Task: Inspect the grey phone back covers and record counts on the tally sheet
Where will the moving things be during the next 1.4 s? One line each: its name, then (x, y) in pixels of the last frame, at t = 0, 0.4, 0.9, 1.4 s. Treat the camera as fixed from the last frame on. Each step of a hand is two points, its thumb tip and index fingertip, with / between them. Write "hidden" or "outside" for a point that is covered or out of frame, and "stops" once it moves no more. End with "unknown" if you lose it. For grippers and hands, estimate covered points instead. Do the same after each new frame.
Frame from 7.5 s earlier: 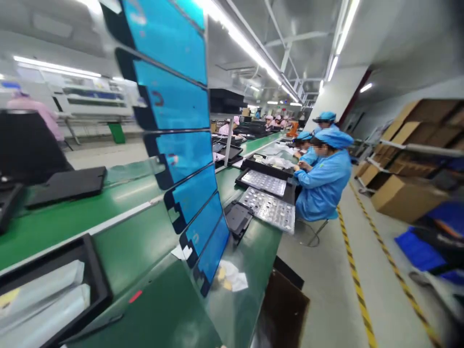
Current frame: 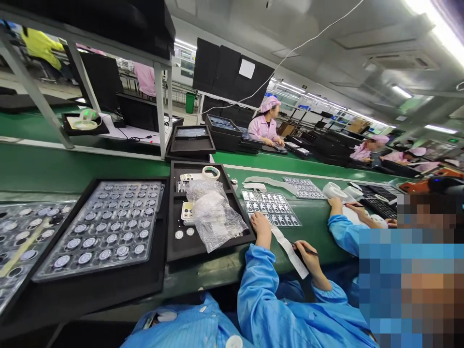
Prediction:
left hand: (265, 218)/(260, 215) (266, 216)/(260, 213) (267, 218)/(262, 213) (275, 219)/(272, 214)

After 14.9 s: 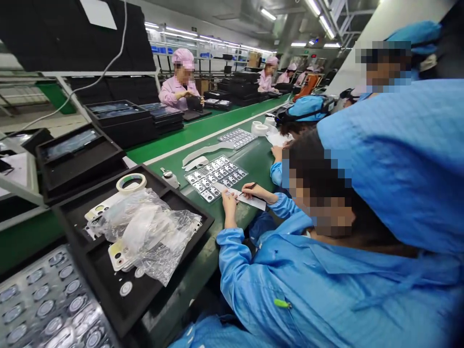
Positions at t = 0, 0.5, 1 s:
left hand: (232, 190)/(231, 189) (231, 190)/(230, 189) (241, 191)/(241, 190)

